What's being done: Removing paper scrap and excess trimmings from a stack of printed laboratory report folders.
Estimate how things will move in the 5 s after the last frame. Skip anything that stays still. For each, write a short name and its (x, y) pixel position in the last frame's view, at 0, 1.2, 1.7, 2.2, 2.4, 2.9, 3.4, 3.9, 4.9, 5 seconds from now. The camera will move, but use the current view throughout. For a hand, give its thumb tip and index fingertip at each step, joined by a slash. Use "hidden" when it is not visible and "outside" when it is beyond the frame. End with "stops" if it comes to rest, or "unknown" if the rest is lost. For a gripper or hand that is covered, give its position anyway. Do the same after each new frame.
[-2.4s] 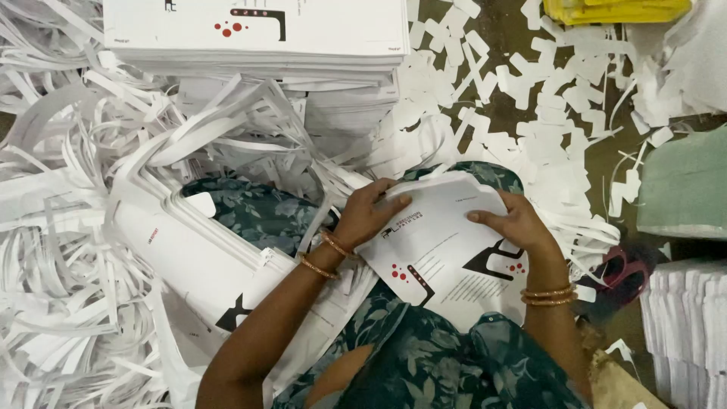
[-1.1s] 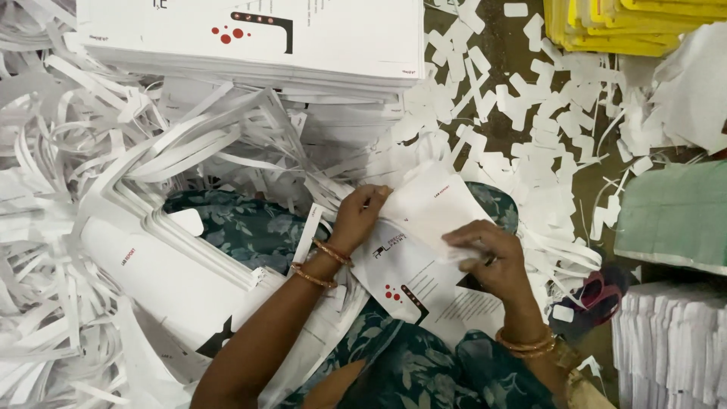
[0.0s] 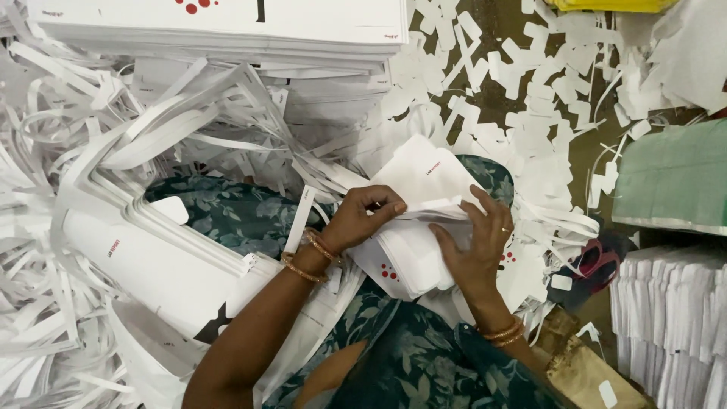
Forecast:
stack of white printed lab report folders: (429, 236) (428, 236) (431, 238) (430, 239) (433, 239) (429, 239) (424, 233) (425, 238) (445, 252) (446, 252)
narrow white paper trim strip: hidden hidden hidden hidden hidden (395, 180) (342, 151) (309, 148) hidden hidden
left hand: (402, 208)/(401, 212) (413, 223)/(411, 219) (420, 223)/(414, 223) (417, 226)/(413, 220) (419, 223)/(416, 217) (394, 193)/(392, 195) (343, 155)/(346, 161) (324, 144)/(290, 129) (419, 214)/(414, 206) (425, 216)/(426, 202)
right hand: (432, 228)/(462, 200) (434, 229)/(455, 221) (436, 230)/(455, 220) (425, 229)/(436, 226) (425, 228)/(433, 226) (428, 226)/(435, 225) (425, 234)/(434, 235) (426, 255)/(432, 250) (458, 215)/(483, 195) (452, 217)/(462, 205)

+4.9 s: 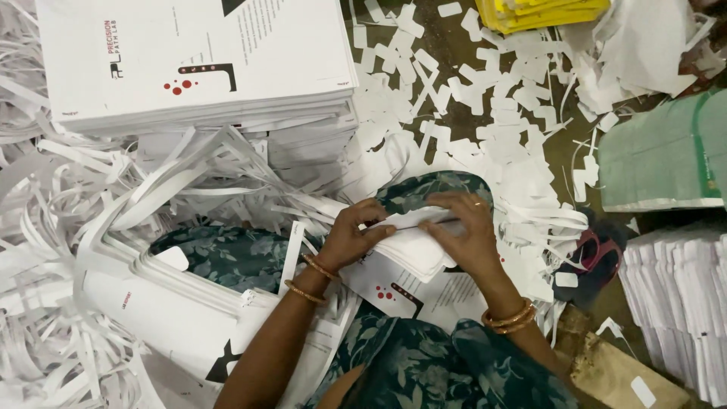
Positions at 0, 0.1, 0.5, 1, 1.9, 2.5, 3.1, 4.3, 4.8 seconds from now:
left hand: (394, 231)/(389, 224) (398, 231)/(396, 218) (399, 225)/(394, 216) (396, 226)/(391, 220) (387, 224)/(380, 221) (379, 223)/(369, 228) (372, 215)/(371, 211) (380, 239)/(378, 237) (375, 237)/(372, 233)
right hand: (423, 222)/(436, 200) (421, 225)/(427, 213) (416, 224)/(422, 216) (413, 225)/(419, 220) (409, 225)/(419, 221) (408, 223)/(418, 218) (412, 233)/(418, 227) (419, 248)/(418, 238) (417, 249)/(418, 240)

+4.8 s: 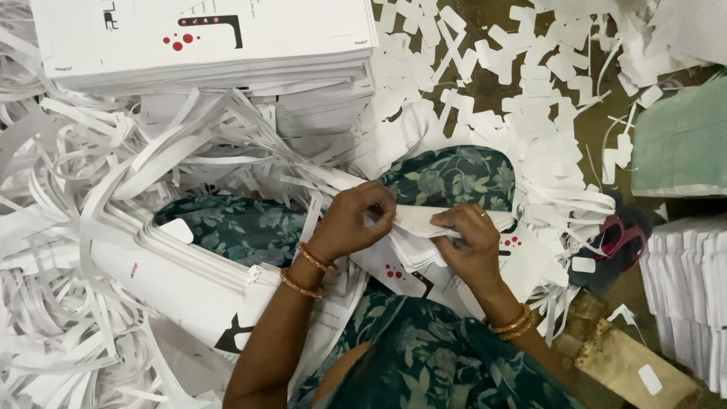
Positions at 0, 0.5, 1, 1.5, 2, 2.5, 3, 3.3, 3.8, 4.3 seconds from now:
left hand: (391, 217)/(388, 213) (365, 189)/(363, 181) (403, 211)/(406, 196) (409, 217)/(409, 192) (406, 212)/(410, 205) (412, 218)/(413, 212) (401, 199)/(405, 187) (400, 217)/(403, 206) (398, 226)/(402, 217) (393, 225)/(401, 221)
right hand: (434, 232)/(436, 223) (432, 232)/(437, 223) (436, 216)/(438, 201) (436, 221)/(436, 192) (425, 220)/(432, 200) (425, 220)/(433, 199) (421, 219)/(430, 199) (419, 218)/(428, 197) (426, 215)/(429, 196) (428, 217)/(429, 197)

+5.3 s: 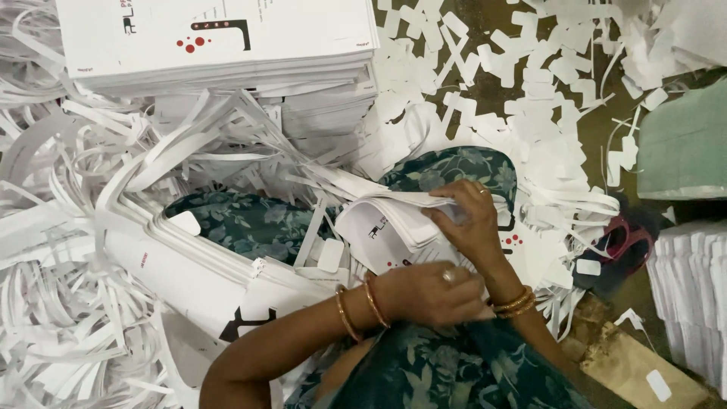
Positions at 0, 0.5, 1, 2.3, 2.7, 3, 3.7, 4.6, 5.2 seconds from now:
stack of white printed lab report folders: (423, 236) (443, 235) (454, 235) (466, 210) (465, 202) (464, 204) (462, 207) (452, 197) (451, 198)
left hand: (482, 321)/(471, 305) (401, 193)/(391, 180) (377, 160)/(382, 172) (398, 201)/(400, 205) (406, 236)/(413, 221) (407, 231)/(412, 220) (376, 203)/(373, 171) (423, 224)/(394, 208) (435, 248)/(421, 226)
right hand: (424, 213)/(434, 194) (476, 181)/(489, 159) (552, 277)/(535, 277) (572, 245)/(582, 249) (515, 184)/(522, 190) (515, 188)/(521, 198) (517, 193)/(522, 202) (487, 154)/(506, 142) (492, 154)/(508, 144)

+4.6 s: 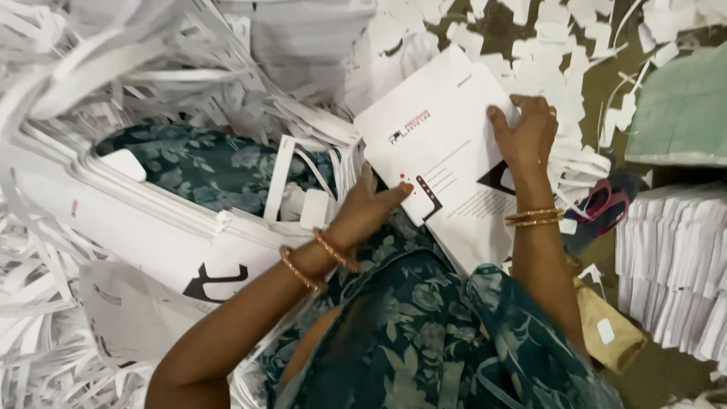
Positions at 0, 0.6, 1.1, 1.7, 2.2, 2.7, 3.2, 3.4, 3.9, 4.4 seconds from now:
stack of white printed lab report folders: (445, 157) (444, 158) (447, 168) (455, 162) (440, 170) (419, 168) (421, 174) (423, 175) (440, 172) (458, 170)
small white rounded paper cutouts: hidden hidden hidden hidden (430, 175) (446, 177) (417, 167) (414, 164) (554, 135) hidden
left hand: (413, 185)/(380, 161) (422, 213)/(408, 186) (407, 207)/(385, 184) (402, 200)/(364, 163) (392, 186)/(408, 175) (393, 190)/(402, 180) (383, 186)/(392, 185) (387, 185)/(394, 188) (380, 178)/(393, 164) (397, 184)/(396, 168)
right hand: (490, 112)/(512, 102) (497, 113)/(516, 104) (494, 118)/(521, 123) (530, 122)/(529, 118) (497, 114)/(494, 117) (465, 114)/(470, 118) (463, 114)/(475, 112) (464, 133)/(466, 122) (537, 137)/(593, 116) (435, 190)/(426, 179)

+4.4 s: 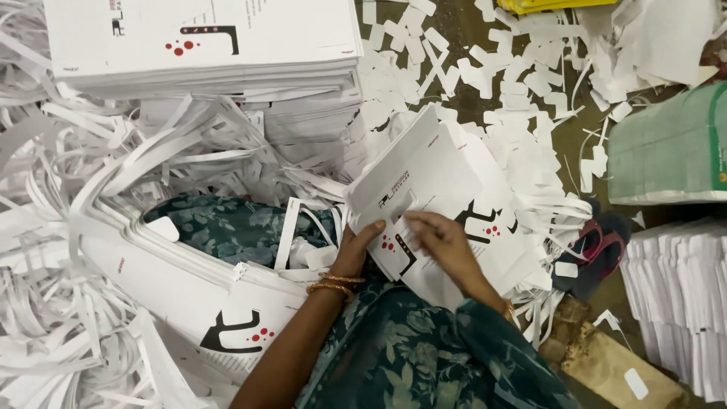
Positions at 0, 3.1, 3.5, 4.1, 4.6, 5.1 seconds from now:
stack of white printed lab report folders: (432, 207) outside hidden hidden hidden hidden
stack of white printed lab report folders: (500, 210) (500, 210) (470, 205) (463, 210) (487, 232) (411, 243)
left hand: (381, 223)/(381, 211) (387, 200)/(383, 170) (389, 153)/(372, 147) (416, 165)/(409, 162) (384, 235)/(401, 208) (344, 262)/(361, 265)
right hand: (414, 225)/(407, 217) outside (591, 247)/(604, 236) (489, 185)/(501, 172) (557, 228)/(554, 222) (469, 218)/(469, 222)

